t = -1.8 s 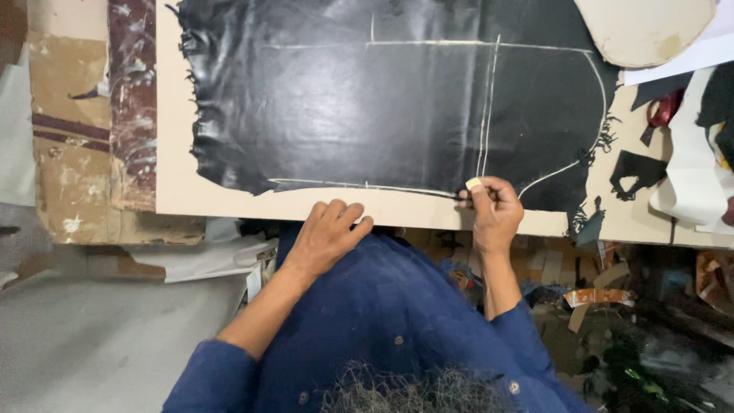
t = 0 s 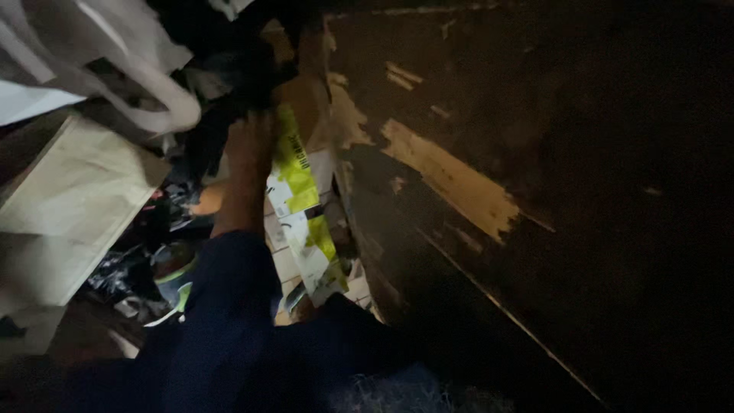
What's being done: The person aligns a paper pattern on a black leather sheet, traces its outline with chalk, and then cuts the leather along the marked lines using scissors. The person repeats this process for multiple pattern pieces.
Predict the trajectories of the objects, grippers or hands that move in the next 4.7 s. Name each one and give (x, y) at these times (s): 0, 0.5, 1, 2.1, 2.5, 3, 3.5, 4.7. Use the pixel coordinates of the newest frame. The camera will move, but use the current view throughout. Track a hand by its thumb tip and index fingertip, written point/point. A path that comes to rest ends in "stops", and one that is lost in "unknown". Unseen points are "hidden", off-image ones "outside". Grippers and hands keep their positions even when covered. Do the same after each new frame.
long white cardboard strip: (300, 204) (298, 218) (338, 354) hidden hidden hidden hidden hidden
left hand: (272, 112)/(272, 100) (317, 170)/(320, 165) (271, 294)/(267, 283) outside outside outside outside outside

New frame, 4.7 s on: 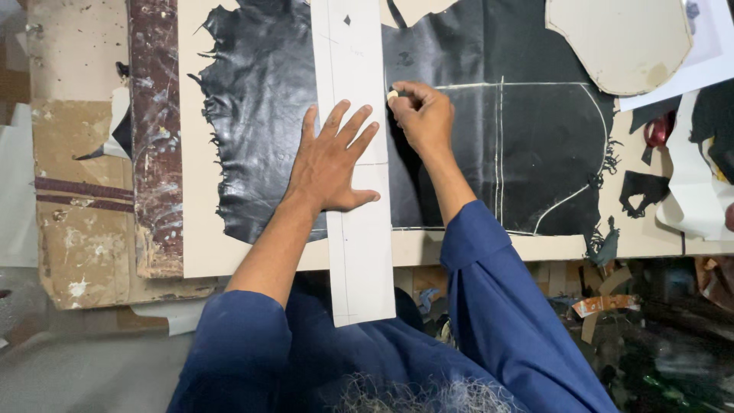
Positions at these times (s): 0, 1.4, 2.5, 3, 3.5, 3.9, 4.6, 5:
long white cardboard strip: (358, 164) (453, 21) outside stops
cardboard sleeve pattern with green patch: (617, 41) (617, 41) outside (543, 150) (477, 170) (451, 162) (488, 150) (453, 159)
left hand: (373, 198)/(374, 124) (392, 198)/(386, 153) (503, 155)/(495, 114) (258, 218)/(300, 149) (268, 208)/(248, 186) (248, 229)/(231, 217) (284, 214)/(262, 196) (282, 219)/(261, 206)
right hand: (394, 98)/(397, 88) (465, 157)/(461, 170) (647, 65)/(646, 61) (627, 171)/(613, 163) (599, 154)/(605, 152) (588, 153)/(592, 154) (605, 144)/(611, 147) (540, 107)/(582, 82)

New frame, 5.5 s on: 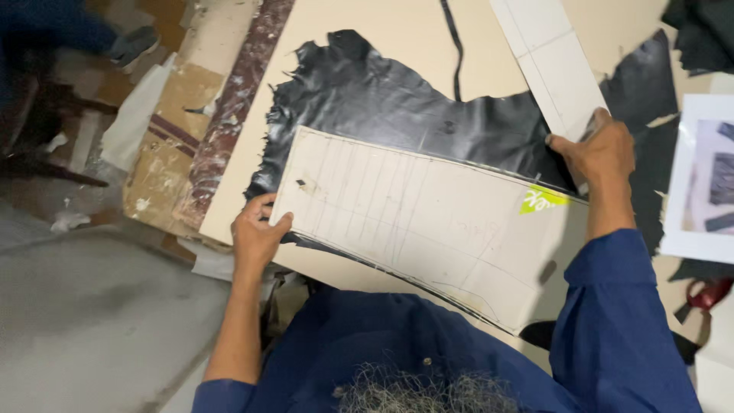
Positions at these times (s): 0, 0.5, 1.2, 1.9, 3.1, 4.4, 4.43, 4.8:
long white cardboard strip: (548, 52) (607, 97) stops
cardboard sleeve pattern with green patch: (442, 224) (428, 224) (430, 216) (459, 230) (421, 215) (445, 225) (445, 225) (433, 220)
left hand: (291, 215)/(280, 196) (274, 225)/(260, 210) (276, 222)/(261, 197) (272, 226)/(262, 206) (259, 222)/(250, 210) (264, 215)/(254, 202) (264, 215)/(253, 203) (252, 180)/(239, 169)
right hand: (547, 145)/(604, 113) (638, 289)/(642, 288) (612, 293)/(628, 290) (614, 304)/(624, 296) (601, 296)/(608, 298) (600, 292)/(614, 286) (600, 291)/(613, 285) (508, 261)/(511, 247)

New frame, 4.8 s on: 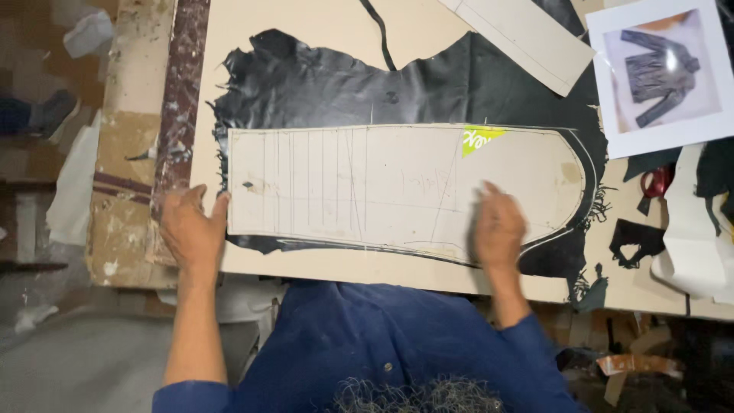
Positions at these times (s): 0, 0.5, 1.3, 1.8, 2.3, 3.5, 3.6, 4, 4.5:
cardboard sleeve pattern with green patch: (407, 188) (395, 184) (388, 179) (381, 181) (381, 184) (386, 186) (376, 183) (382, 183) (372, 184)
left hand: (221, 201)/(203, 193) (225, 194)/(216, 194) (227, 186)/(221, 184) (221, 183)/(216, 179) (212, 160)/(190, 146) (224, 215)/(207, 213) (222, 212)/(211, 212) (219, 205)/(207, 201) (219, 205)/(208, 204)
right hand: (486, 203)/(485, 190) (246, 172)/(246, 158) (254, 183)/(244, 154) (248, 181)/(240, 149) (243, 174)/(234, 149) (243, 179)/(239, 145) (244, 177)/(239, 143) (232, 175)/(227, 145) (235, 176)/(229, 146)

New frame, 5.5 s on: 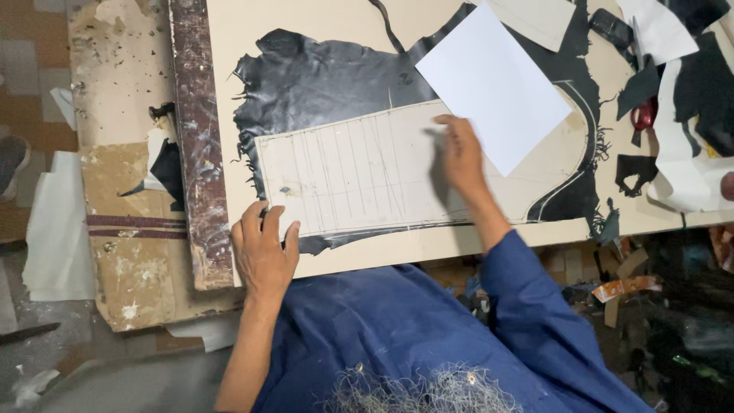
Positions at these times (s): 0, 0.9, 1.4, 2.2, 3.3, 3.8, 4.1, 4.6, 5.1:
cardboard sleeve pattern with green patch: (419, 170) (449, 169) (453, 164) (439, 168) (437, 167) (435, 162) (440, 164) (485, 154) (329, 77)
paper sheet with jacket photo: (494, 88) (524, 77) (621, 48) stops
left hand: (295, 226)/(281, 208) (305, 222)/(298, 204) (303, 220)/(290, 206) (301, 226)/(285, 209) (300, 226)/(284, 208) (300, 226)/(284, 209) (320, 202)/(301, 172) (343, 169)/(331, 125) (279, 145)/(274, 146)
right hand: (448, 130)/(438, 120) (582, 100)/(582, 99) (598, 157)/(599, 151) (575, 160)/(584, 153) (582, 160)/(586, 157) (574, 158)/(586, 154) (569, 168)/(572, 166) (608, 161)/(618, 145) (478, 121)/(478, 109)

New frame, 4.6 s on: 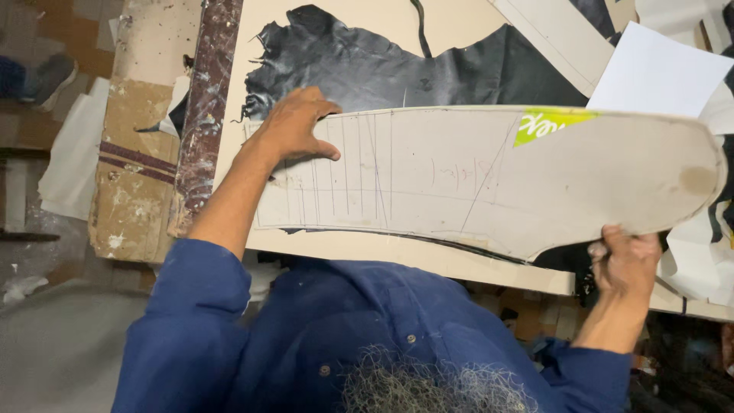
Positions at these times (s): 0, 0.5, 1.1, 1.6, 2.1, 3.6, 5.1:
cardboard sleeve pattern with green patch: (482, 178) (345, 62) (242, 39) (301, 68) (342, 62) (339, 48) (342, 55)
left hand: (336, 156)/(335, 110) (280, 117)/(276, 116) (225, 80)/(234, 85) (265, 127)/(264, 120) (299, 155)/(275, 121) (373, 188)/(378, 121) (370, 197)/(367, 176)
right hand: (610, 220)/(624, 205) (480, 142)/(485, 131) (430, 202)/(430, 194) (422, 199)/(418, 192) (377, 224)/(393, 180) (403, 82)/(411, 75) (284, 212)/(284, 201)

